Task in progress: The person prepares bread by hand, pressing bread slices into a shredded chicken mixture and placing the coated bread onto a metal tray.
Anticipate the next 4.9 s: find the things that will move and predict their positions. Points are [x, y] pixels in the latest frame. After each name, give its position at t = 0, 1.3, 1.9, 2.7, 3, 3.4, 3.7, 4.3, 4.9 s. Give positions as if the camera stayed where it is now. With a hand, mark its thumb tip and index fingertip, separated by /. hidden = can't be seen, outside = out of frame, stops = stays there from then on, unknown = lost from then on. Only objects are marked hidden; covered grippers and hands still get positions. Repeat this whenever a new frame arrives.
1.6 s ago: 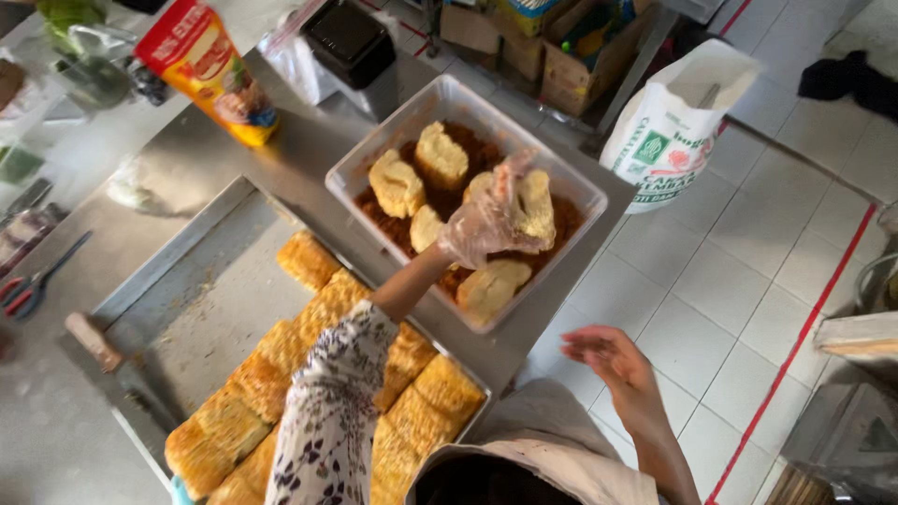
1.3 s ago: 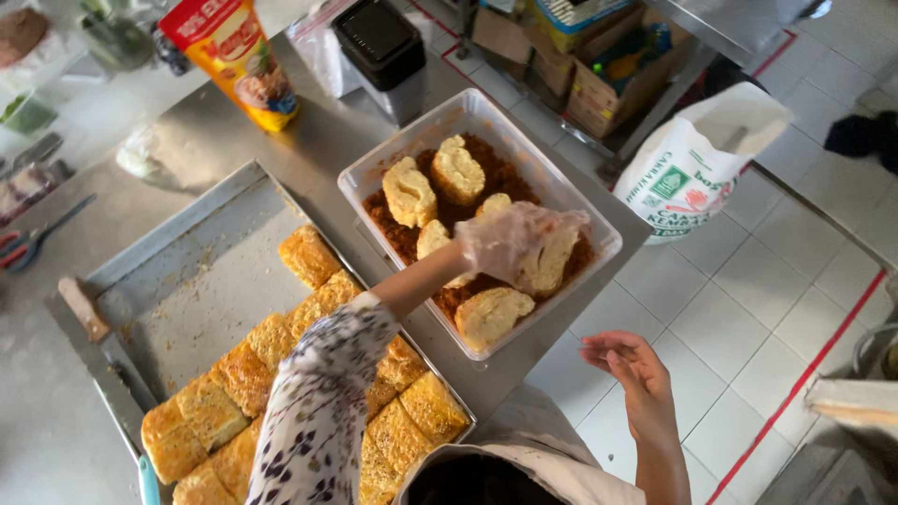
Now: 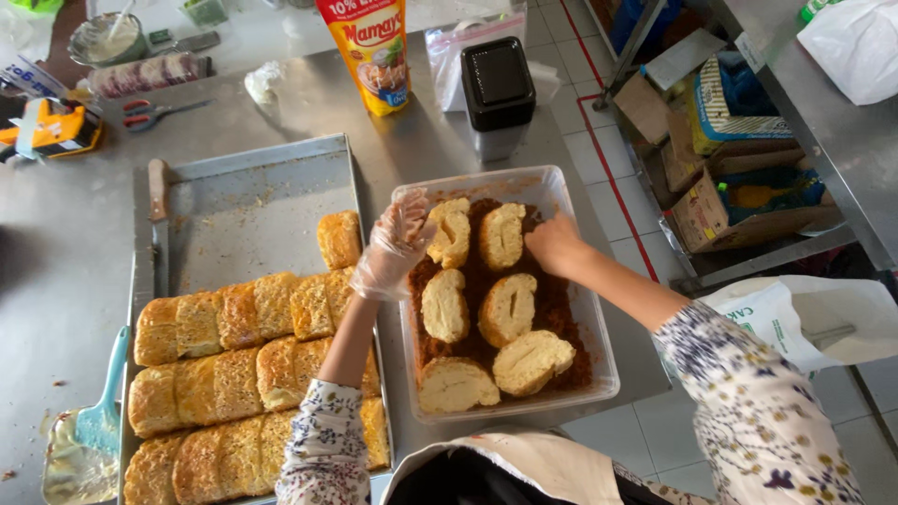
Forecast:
left hand: [435, 226]/[422, 194] [460, 222]/[459, 190] [458, 215]/[462, 200] [450, 208]/[454, 201] [443, 215]/[447, 208] [443, 218]/[443, 195] [442, 212]/[439, 197] [444, 227]/[453, 200] [455, 221]/[449, 197]
right hand: [544, 249]/[544, 250] [461, 205]/[470, 201] [466, 196]/[465, 193] [472, 202]/[465, 195] [472, 209]/[470, 198] [470, 210]/[466, 199] [466, 199]/[465, 190] [468, 243]/[474, 223] [562, 243]/[550, 216]

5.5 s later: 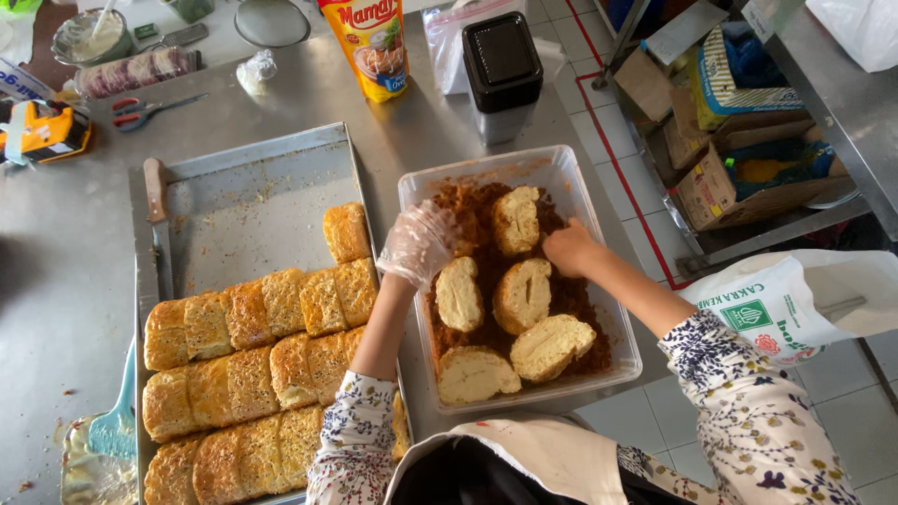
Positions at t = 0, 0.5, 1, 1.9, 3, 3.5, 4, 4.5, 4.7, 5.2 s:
left hand: [427, 218]/[438, 199] [446, 217]/[443, 203] [477, 207]/[480, 177] [505, 206]/[507, 173] [503, 209]/[504, 179] [502, 204]/[504, 184] [504, 224]/[511, 215] [494, 214]/[505, 198] [496, 207]/[498, 195] [492, 197]/[491, 186]
right hand: [570, 258]/[569, 263] [574, 277]/[575, 275] [549, 235]/[537, 187] [533, 197]/[535, 181] [522, 191]/[521, 186] [519, 214]/[527, 199] [563, 259]/[558, 243] [565, 275]/[563, 268] [575, 278]/[573, 279] [534, 225]/[530, 187]

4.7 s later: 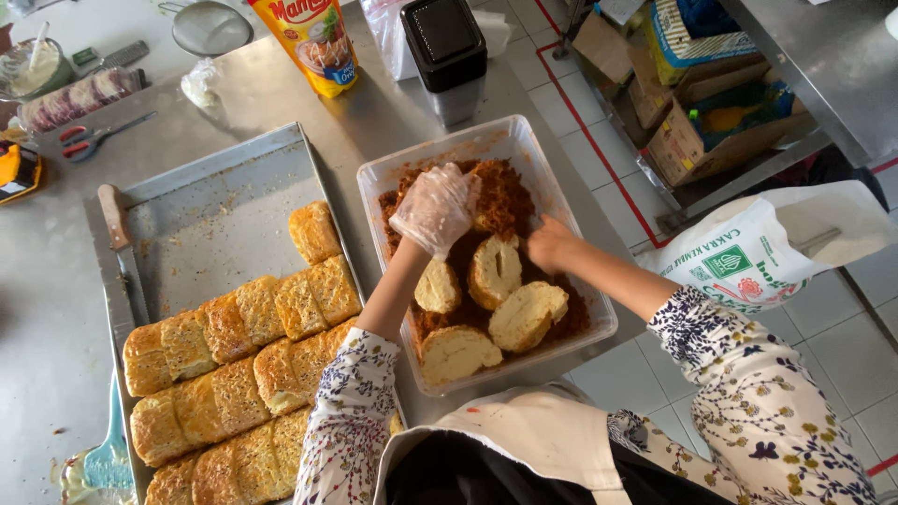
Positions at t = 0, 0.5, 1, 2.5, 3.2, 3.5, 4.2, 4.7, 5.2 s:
left hand: [462, 196]/[464, 183] [458, 186]/[455, 175] [418, 226]/[420, 207] [412, 282]/[408, 256] [388, 271]/[389, 259] [392, 279]/[390, 266] [415, 292]/[404, 271] [420, 294]/[413, 275] [417, 289]/[407, 270]
right hand: [554, 257]/[552, 258] [504, 209]/[496, 171] [487, 184]/[483, 171] [564, 271]/[556, 256] [455, 279]/[434, 259] [424, 280]/[414, 259] [448, 286]/[439, 269] [456, 298]/[448, 287] [572, 274]/[533, 257]

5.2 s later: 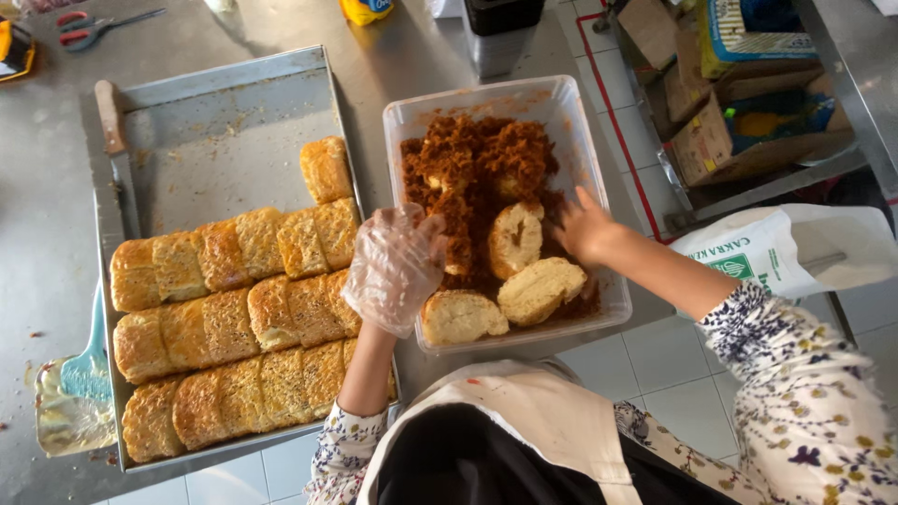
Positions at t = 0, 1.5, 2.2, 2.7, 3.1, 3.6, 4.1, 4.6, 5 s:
bread slice: [463, 317] [463, 317] [463, 317] [463, 317] [463, 317] [463, 317] [464, 298] [476, 301] [481, 297]
left hand: [439, 240]/[431, 219] [441, 239]/[437, 217] [441, 245]/[438, 221] [438, 240]/[434, 223] [433, 240]/[430, 225] [434, 239]/[433, 221] [471, 298]/[463, 255] [488, 331]/[455, 256] [482, 321]/[463, 246]
right hand: [590, 249]/[552, 226] [532, 231]/[525, 214] [562, 248]/[568, 228] [557, 231]/[551, 223] [573, 249]/[552, 216] [515, 297]/[495, 268] [496, 314]/[483, 283] [498, 313]/[480, 289] [498, 303]/[485, 277]

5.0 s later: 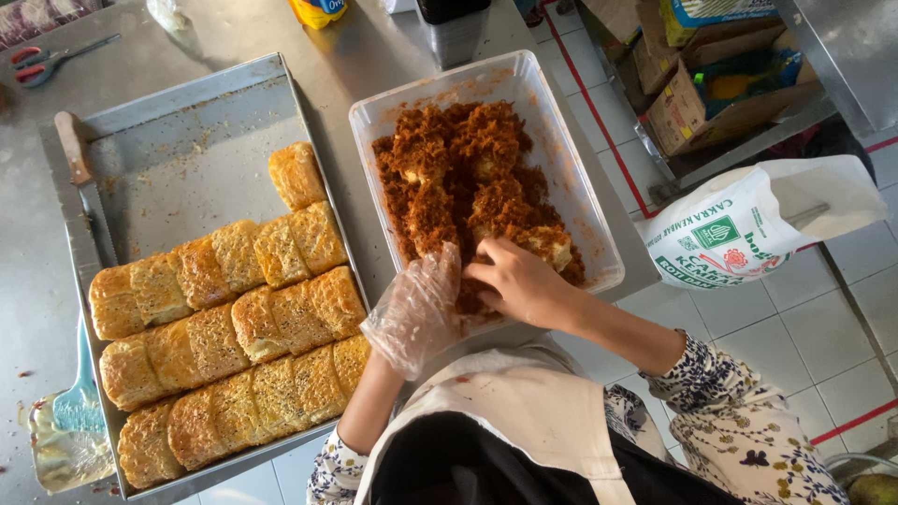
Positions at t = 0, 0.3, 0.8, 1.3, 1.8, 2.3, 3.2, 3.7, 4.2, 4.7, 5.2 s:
bread slice: [469, 295] [471, 289] [483, 274] [456, 290] [463, 292] [463, 295] [453, 301] [452, 301] [453, 300] [470, 300] [474, 298]
left hand: [471, 319]/[444, 246] [479, 313]/[455, 234] [486, 289]/[465, 210] [473, 302]/[447, 252] [446, 298]/[453, 261] [447, 300]/[452, 272] [442, 305]/[440, 276] [443, 302]/[443, 279] [434, 315]/[438, 285] [450, 309]/[451, 283] [449, 305]/[451, 305]
right hand: [486, 299]/[470, 275] [487, 289]/[471, 267] [490, 273]/[480, 248] [476, 282]/[467, 267] [476, 291]/[471, 272] [483, 293]/[476, 272] [458, 305]/[455, 284] [456, 294]/[451, 278] [470, 304]/[470, 290] [483, 261]/[480, 250] [566, 208]/[555, 191]

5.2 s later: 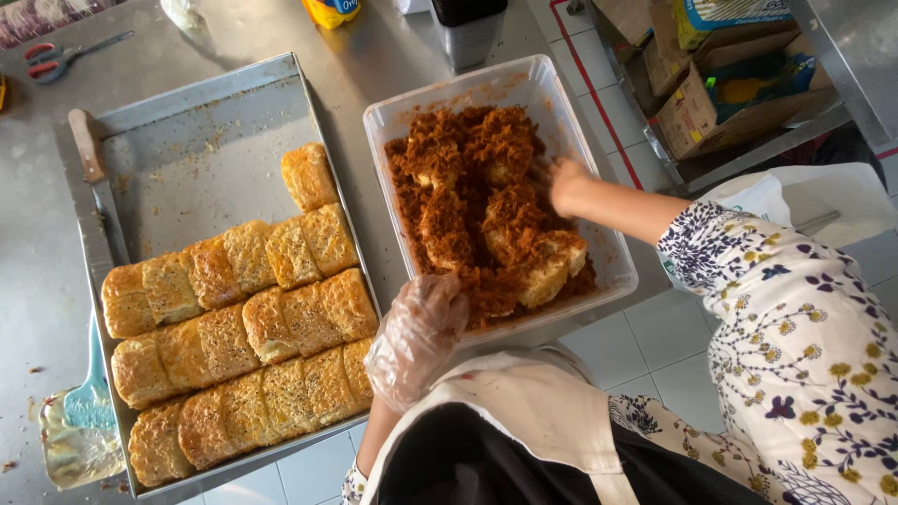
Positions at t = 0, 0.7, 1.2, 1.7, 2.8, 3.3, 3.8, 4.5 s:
bread slice: [484, 296] [471, 296] [457, 298] [453, 291] [454, 297] [460, 290] [472, 295] [488, 297]
left hand: [460, 303]/[461, 302] [432, 298]/[426, 287] [432, 300]/[424, 277] [430, 305]/[428, 273] [440, 315]/[437, 281] [451, 314]/[448, 285] [459, 316]/[450, 273] [466, 303]/[468, 275]
right hand: [575, 207]/[564, 190] [595, 212]/[586, 207] [483, 300]/[459, 272] [458, 305]/[446, 277] [457, 302]/[453, 283] [469, 282]/[463, 270] [493, 310]/[492, 285] [513, 308]/[509, 284]

